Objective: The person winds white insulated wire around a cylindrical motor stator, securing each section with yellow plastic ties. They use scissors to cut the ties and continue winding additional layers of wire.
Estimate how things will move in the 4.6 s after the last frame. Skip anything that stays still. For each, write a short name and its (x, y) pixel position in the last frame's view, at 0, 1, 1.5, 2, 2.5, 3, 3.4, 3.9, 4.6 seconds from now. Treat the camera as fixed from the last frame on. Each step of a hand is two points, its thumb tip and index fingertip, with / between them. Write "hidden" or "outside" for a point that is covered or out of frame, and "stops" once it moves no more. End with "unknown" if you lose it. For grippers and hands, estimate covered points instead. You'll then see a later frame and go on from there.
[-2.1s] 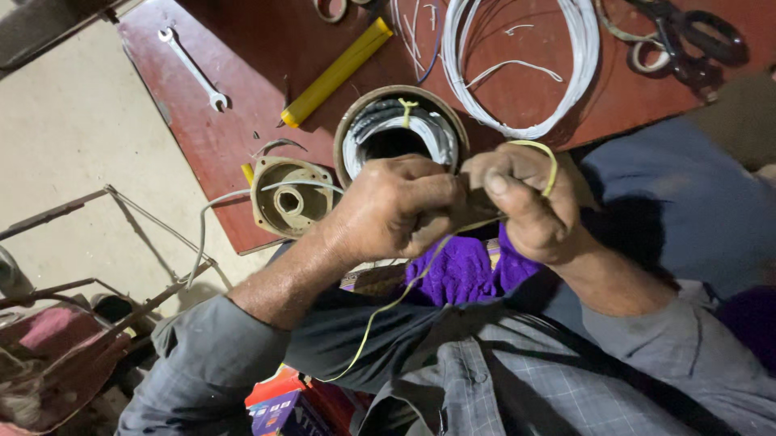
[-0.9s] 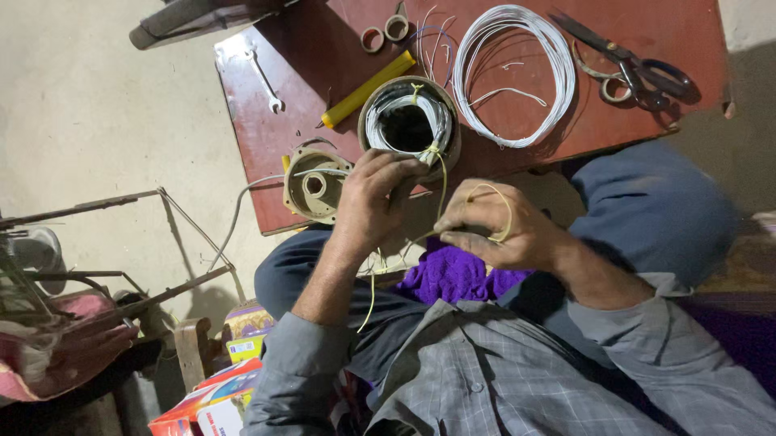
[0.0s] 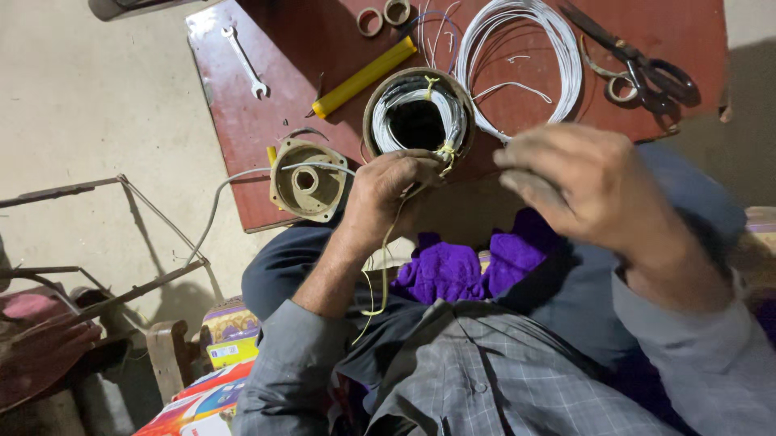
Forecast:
long yellow plastic tie strip: (386, 260) (453, 280) (421, 276) (375, 272) (415, 244) (415, 248) (356, 273) (459, 234) (476, 243)
left hand: (433, 195)/(433, 179) (441, 174)/(438, 168) (439, 163)/(443, 152) (416, 201)/(418, 184) (426, 191)/(434, 183) (418, 204)/(428, 194) (424, 166)/(416, 130) (466, 147)/(433, 99) (458, 150)/(455, 89)
right hand: (506, 197)/(503, 177) (476, 138)/(468, 122) (465, 147)/(457, 137) (487, 138)/(489, 136) (478, 140)/(479, 146) (474, 144)/(473, 149) (485, 122)/(492, 115) (480, 147)/(467, 121) (472, 148)/(467, 108)

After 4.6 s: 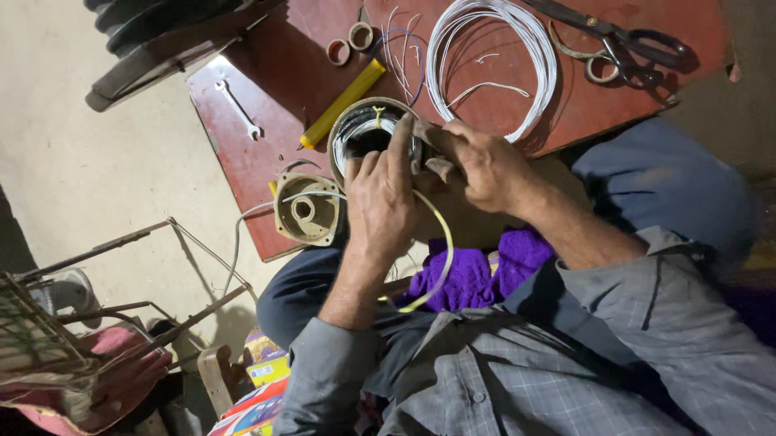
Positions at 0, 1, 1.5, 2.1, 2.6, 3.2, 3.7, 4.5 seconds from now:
long yellow plastic tie strip: (447, 260) (439, 266) (463, 272) (452, 269) (455, 274) (411, 291) (367, 268) (452, 250)
large black scissors: (618, 39) (618, 39) (618, 39) (618, 39) (618, 39) (618, 39) (601, 30) (602, 29)
left hand: (419, 170)/(400, 115) (411, 185)/(378, 124) (406, 195)/(403, 143) (409, 195)/(392, 119) (416, 196)/(388, 114) (385, 223)/(366, 161) (384, 225)/(353, 190) (428, 188)/(412, 145)
right hand: (437, 164)/(424, 127) (436, 159)/(426, 141) (432, 165)/(429, 151) (449, 170)/(429, 147) (447, 196)/(456, 186) (517, 101)/(512, 93) (640, 71)/(616, 44) (627, 72)/(634, 8)

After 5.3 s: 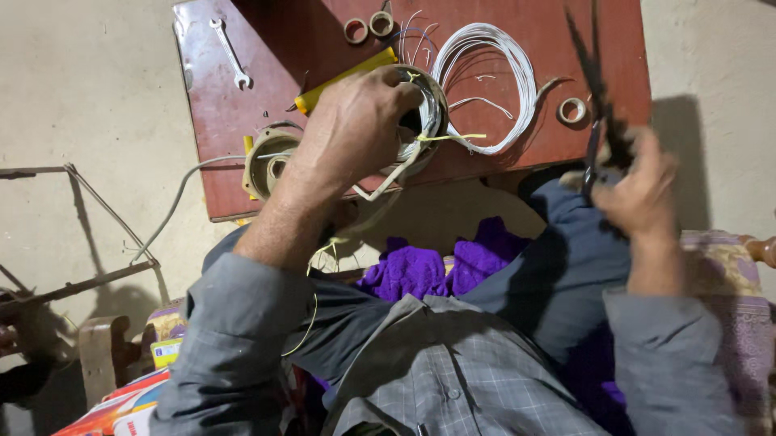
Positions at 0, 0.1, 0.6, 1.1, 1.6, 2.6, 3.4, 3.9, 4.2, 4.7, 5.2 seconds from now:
motor stator with white windings: (412, 117) (412, 116) (397, 130) (397, 130) (397, 130) (397, 130) (397, 130) (397, 130) (398, 126) (393, 128) (387, 123)
long yellow plastic tie strip: (370, 224) (370, 224) (409, 251) (388, 249) (391, 247) (426, 313) (437, 290) (410, 226) (386, 225) (388, 230) (432, 196)
large black scissors: (599, 115) (585, 138) (538, 196) (489, 201) (480, 178) (589, 70) (588, 79) stops
short folded white wire piece: (480, 99) (480, 99) (480, 99) (480, 99) (480, 99) (480, 99) (466, 102) (483, 66) (486, 72) stops
left hand: (404, 128)/(408, 108) (387, 127)/(386, 119) (451, 146)/(452, 140) (467, 127)/(461, 117) (468, 123)/(466, 114) (428, 259)/(430, 248) (416, 250)/(415, 239) (372, 175)/(374, 143) (381, 172)/(395, 130) (385, 160)/(394, 140) (433, 136)/(415, 114)
right hand: (566, 178)/(617, 149) (548, 201)/(595, 172) (508, 245)/(519, 226) (476, 254)/(513, 218) (495, 225)/(512, 195) (580, 108)/(595, 83) (495, 115)/(496, 100) (468, 83)/(481, 79) (437, 115)/(453, 97) (454, 101)/(456, 89) (446, 159)/(437, 107)

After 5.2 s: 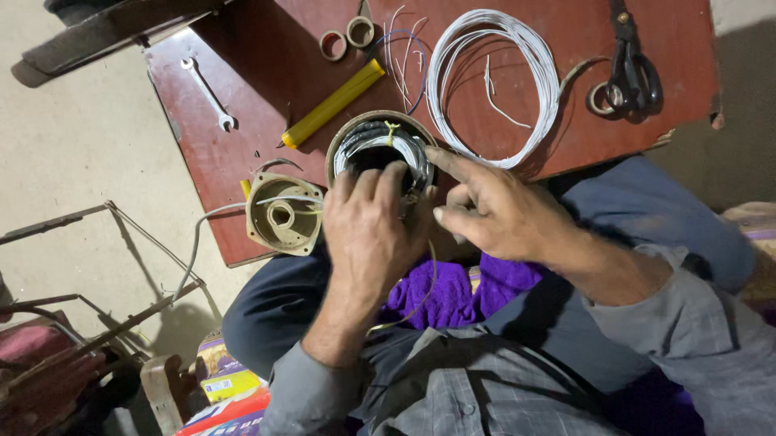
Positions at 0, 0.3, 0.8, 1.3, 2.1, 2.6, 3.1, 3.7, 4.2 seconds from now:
motor stator with white windings: (381, 157) (379, 159) (381, 149) (381, 146) (402, 160) (409, 178) (414, 177) (417, 179) (425, 169)
long yellow plastic tie strip: (424, 294) (429, 288) (430, 270) (436, 277) (376, 296) (361, 285) (357, 277) (339, 297) (344, 296)
left hand: (426, 194)/(401, 172) (424, 195)/(408, 180) (435, 169)/(394, 166) (440, 158)/(401, 166) (344, 194)/(325, 166) (355, 192)/(339, 161) (362, 192)/(339, 158) (349, 205)/(336, 153) (356, 205)/(339, 155)
right hand: (446, 215)/(430, 147) (444, 224)/(418, 154) (511, 126)/(491, 89) (500, 118)/(499, 85) (410, 159)/(408, 124) (369, 159)/(343, 136) (359, 155)/(348, 135) (362, 152)/(349, 133) (363, 153)/(359, 136)

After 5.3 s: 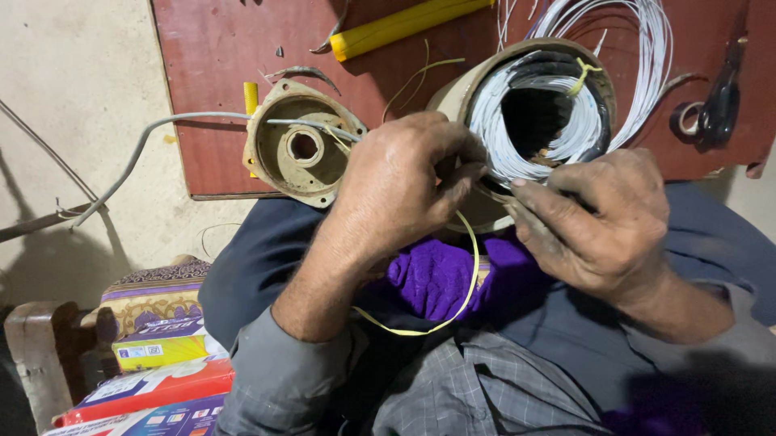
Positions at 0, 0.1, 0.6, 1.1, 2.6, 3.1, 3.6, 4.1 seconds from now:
motor stator with white windings: (531, 124) (534, 122) (535, 119) (539, 121) (536, 120) (542, 123) (550, 125) (536, 124)
long yellow plastic tie strip: (458, 315) (462, 312) (466, 310) (469, 310) (476, 320) (470, 320) (471, 314) (329, 331)
short folded white wire piece: (600, 68) (600, 68) (600, 68) (600, 68) (600, 68) (600, 68) (600, 68) (576, 75)
left hand: (476, 172)/(468, 155) (480, 172)/(474, 157) (484, 171)/(472, 158) (484, 162)/(475, 113) (489, 200)/(513, 141) (484, 180)/(518, 116) (446, 143)/(440, 148) (334, 203)/(335, 194)
right hand: (506, 212)/(515, 187) (512, 218)/(522, 194) (504, 217)/(509, 180) (500, 217)/(518, 188) (542, 182)/(543, 161) (554, 193)/(563, 163) (561, 207)/(568, 185) (580, 106)/(595, 93)

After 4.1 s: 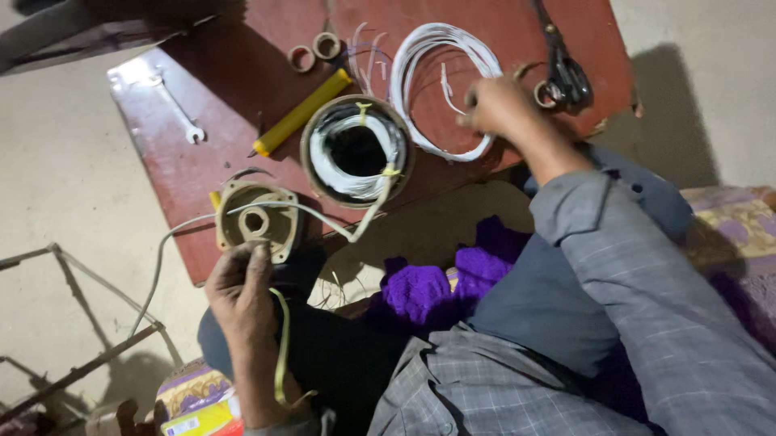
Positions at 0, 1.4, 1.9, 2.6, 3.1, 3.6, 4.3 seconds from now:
motor stator with white windings: (356, 151) (356, 151) (356, 151) (364, 147) (385, 142) (372, 145) (362, 148)
long yellow plastic tie strip: (283, 351) (413, 367) (395, 326) (353, 291) (354, 241) (340, 267) (312, 262)
short folded white wire piece: (450, 99) (449, 252) (438, 218) (408, 224) (368, 236) (368, 212) (379, 167)
left hand: (261, 251)/(263, 246) (392, 272)/(386, 258) (369, 250)/(341, 229) (324, 157)/(331, 144) (370, 166)/(367, 161) (354, 146)/(357, 142) (280, 149)/(274, 127)
right hand: (465, 119)/(474, 106) (428, 268)/(418, 258) (431, 225)/(425, 212) (390, 229)/(389, 213) (353, 225)/(351, 217) (369, 231)/(361, 219) (380, 242)/(368, 225)

